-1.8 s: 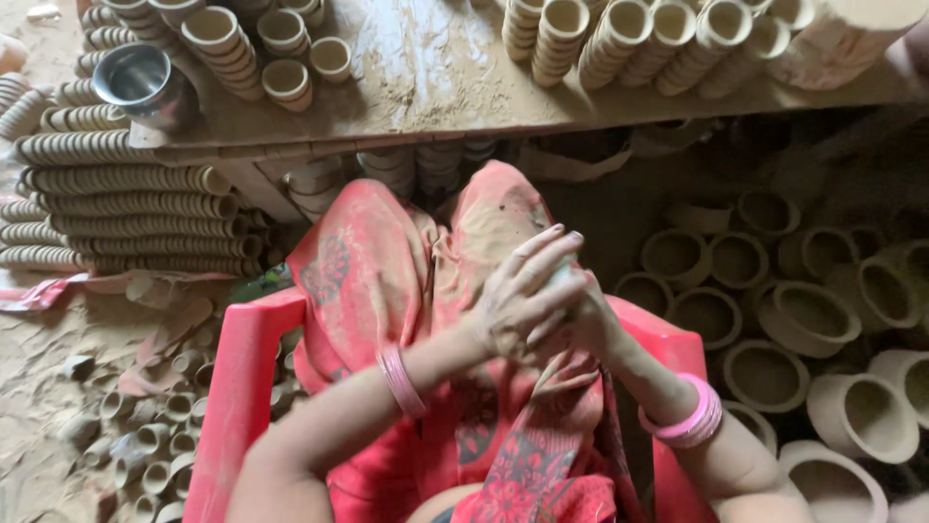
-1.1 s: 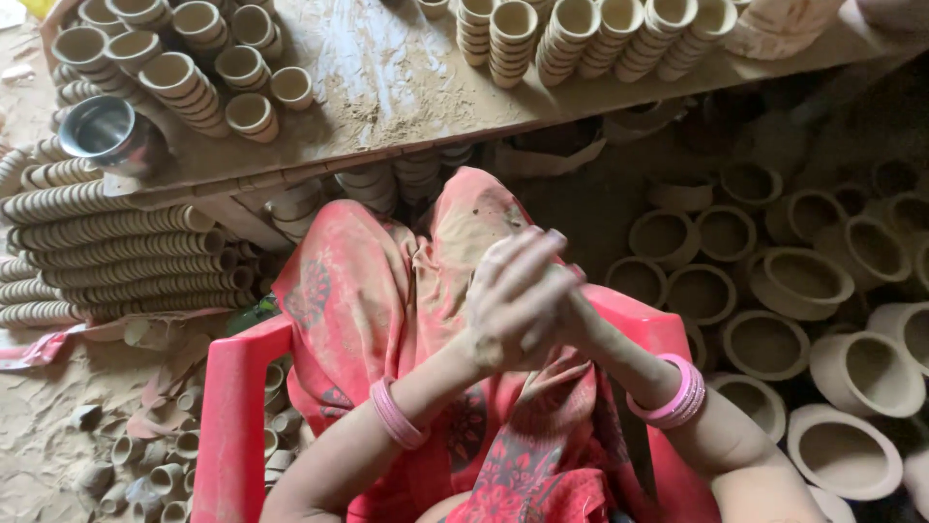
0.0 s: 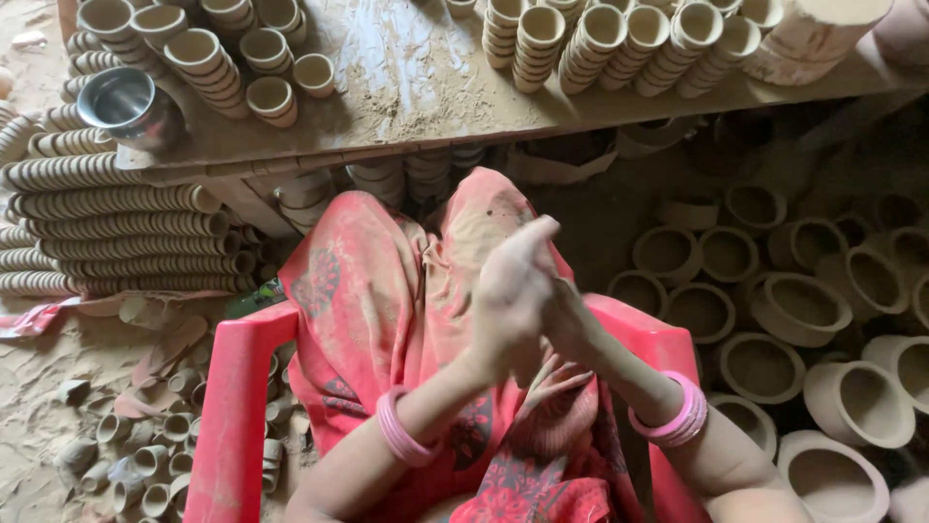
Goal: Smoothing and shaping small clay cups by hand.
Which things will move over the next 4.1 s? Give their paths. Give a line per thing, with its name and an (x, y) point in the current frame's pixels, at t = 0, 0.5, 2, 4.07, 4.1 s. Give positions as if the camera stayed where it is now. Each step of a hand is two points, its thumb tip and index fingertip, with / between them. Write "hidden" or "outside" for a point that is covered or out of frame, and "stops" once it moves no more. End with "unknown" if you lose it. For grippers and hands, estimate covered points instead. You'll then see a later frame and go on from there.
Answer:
dusty grey sandpaper piece: (538, 268) (519, 255) (503, 261) hidden hidden
left hand: (543, 271)/(554, 231) (503, 244)/(524, 221) (500, 251)/(517, 225) (605, 292)/(610, 282) (605, 292)/(610, 282)

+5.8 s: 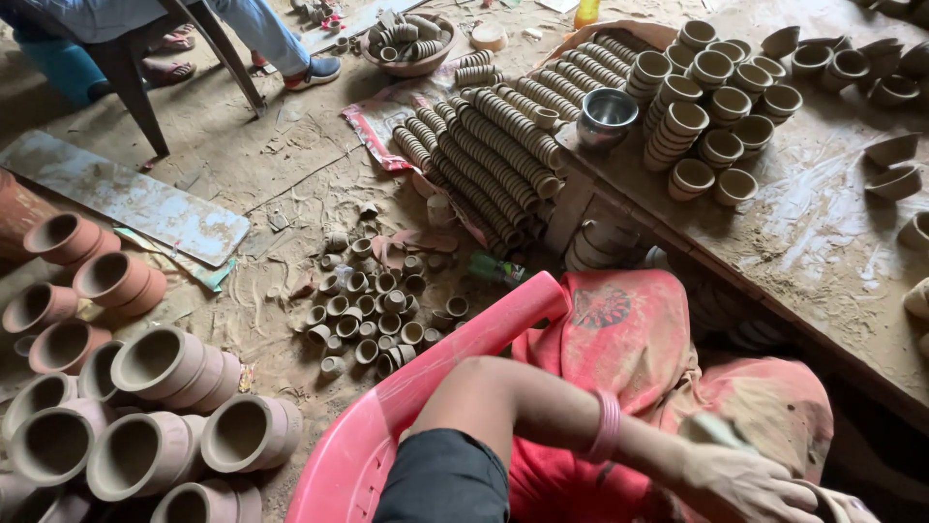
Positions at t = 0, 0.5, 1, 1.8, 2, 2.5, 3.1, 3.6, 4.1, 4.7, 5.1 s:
small patterned clay cup: hidden hidden (840, 520) outside (800, 496) (785, 488) (846, 501) (850, 457) outside (838, 507) (817, 494)
dusty grey sandpaper piece: (717, 434) hidden hidden outside (707, 444) (726, 389) (737, 425) (806, 425) (717, 374) (711, 387) (708, 388)
left hand: (776, 521)/outside outside/(847, 520) outside outside outside (749, 496)/(777, 502) (760, 410)/(790, 403) (796, 386)/(820, 410) (715, 382)/(763, 406) (704, 348)/(739, 359) (700, 348)/(728, 347)

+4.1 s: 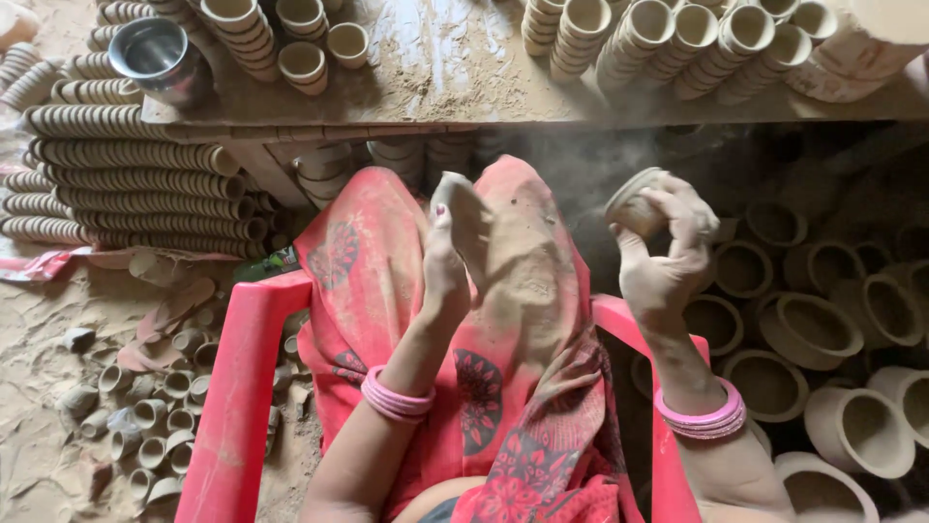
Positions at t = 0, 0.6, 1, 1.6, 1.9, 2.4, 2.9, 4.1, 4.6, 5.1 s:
small patterned clay cup: (639, 205) (597, 248) (584, 247) (577, 247) (571, 272) (574, 274) (564, 263) (562, 280) (526, 259) (534, 253)
dusty grey sandpaper piece: (464, 227) (471, 238) (471, 240) (511, 222) (557, 216) (542, 228) (477, 184) hidden (505, 284) (504, 284)
left hand: (469, 234)/(509, 221) (440, 215)/(472, 197) (437, 218)/(460, 193) (511, 253)/(515, 206) (558, 273)/(555, 213) (573, 280)/(584, 222) (491, 224)/(484, 177) (508, 244)/(511, 201) (479, 225)/(519, 206) (479, 228)/(520, 210)
right hand: (589, 238)/(594, 219) (621, 208)/(566, 227) (617, 212)/(578, 220) (607, 215)/(564, 241) (585, 227)/(552, 231) (583, 245)/(560, 249) (584, 233)/(569, 241) (586, 244)/(563, 252) (522, 294)/(552, 235) (532, 280)/(554, 234)

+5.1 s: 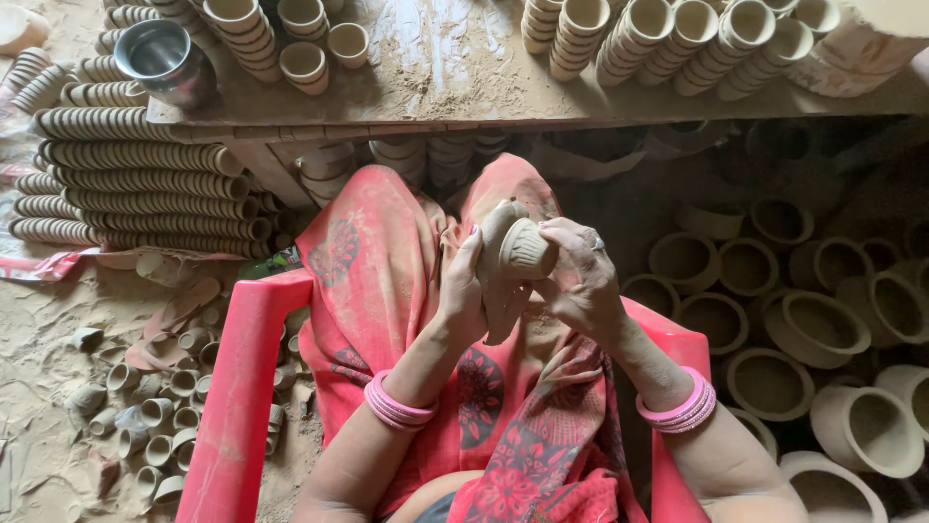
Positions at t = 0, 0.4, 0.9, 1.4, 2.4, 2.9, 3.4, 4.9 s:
small patterned clay cup: (527, 251) (528, 256) (527, 269) (520, 273) (537, 276) (537, 273) hidden hidden
dusty grey sandpaper piece: (499, 283) (505, 297) (501, 275) (499, 262) (529, 243) hidden hidden (526, 267)
left hand: (474, 228)/(514, 210) (478, 231)/(522, 221) (478, 231)/(516, 217) (478, 229)/(508, 207) (528, 253)/(517, 201) (532, 243)/(521, 194) (556, 258)/(536, 199) (610, 303)/(632, 236)
right hand: (526, 279)/(546, 232) (514, 287)/(558, 243) (518, 304)/(530, 255) (522, 306)/(518, 267) (529, 285)/(520, 264) (541, 291)/(527, 261) (549, 279)/(544, 253) (596, 276)/(597, 266)

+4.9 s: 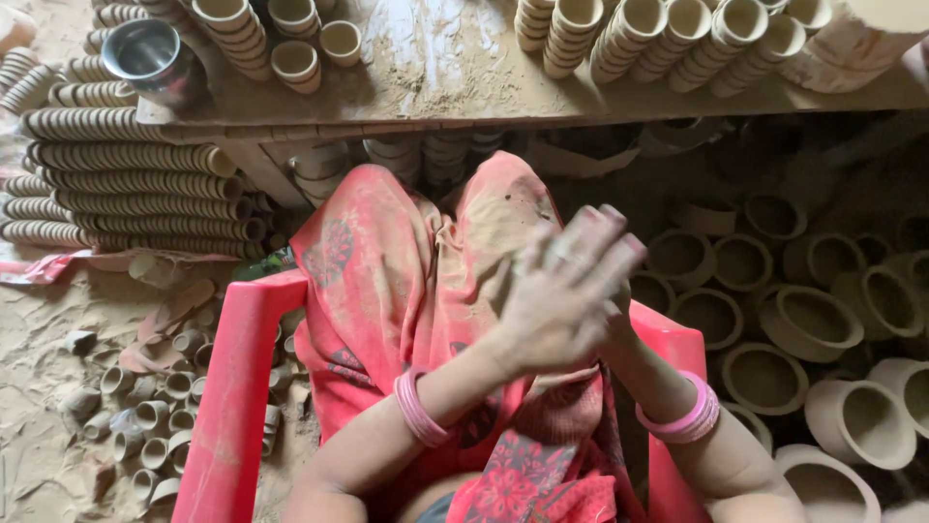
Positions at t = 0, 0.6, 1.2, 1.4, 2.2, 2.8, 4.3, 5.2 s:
small patterned clay cup: hidden (549, 305) (559, 307) (563, 308) (569, 280) (573, 261) (539, 256) hidden
dusty grey sandpaper piece: (520, 267) (524, 270) (529, 272) (525, 267) (508, 247) hidden (487, 236) hidden
left hand: (605, 302)/(626, 234) (577, 241)/(586, 178) (619, 267)/(630, 191) (541, 207)/(538, 143) (582, 238)/(581, 172) (472, 181)/(470, 144) (456, 202)/(497, 168) (527, 217)/(521, 156)
right hand: (591, 274)/(592, 264) (571, 276)/(564, 294) (569, 248)/(551, 254) (580, 258)/(562, 272) (593, 244)/(572, 241) (600, 229)/(572, 248) (557, 284)/(553, 262) (536, 300)/(530, 298)

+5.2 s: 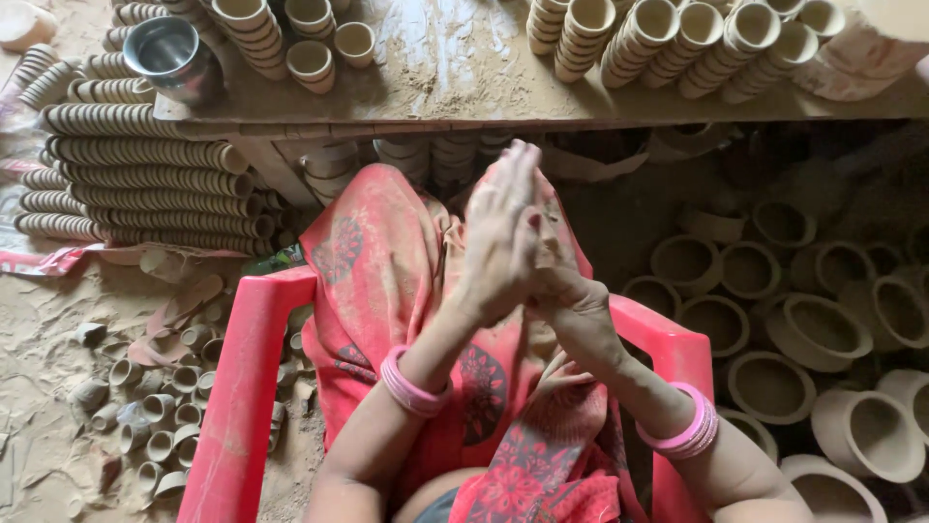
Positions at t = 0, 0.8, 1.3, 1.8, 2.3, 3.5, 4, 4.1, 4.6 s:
small patterned clay cup: hidden (528, 256) (527, 265) (527, 274) (527, 283) (552, 318) hidden hidden hidden
dusty grey sandpaper piece: hidden hidden hidden (486, 265) (448, 202) (524, 207) (600, 258) (603, 264) (591, 252)
left hand: (533, 214)/(528, 153) (519, 226)/(520, 164) (547, 236)/(553, 177) (556, 239)/(562, 183) (423, 186)/(433, 143) (515, 208)/(531, 186) (629, 318)/(615, 229) (639, 330)/(622, 229) (602, 282)/(616, 213)
right hand: (540, 298)/(534, 296) (544, 281)/(536, 265) (531, 314)/(525, 284) (537, 301)/(528, 287) (556, 279)/(543, 269) (579, 257)/(563, 289) (591, 250)/(575, 247) (596, 255)/(576, 242) (606, 252)/(581, 245)

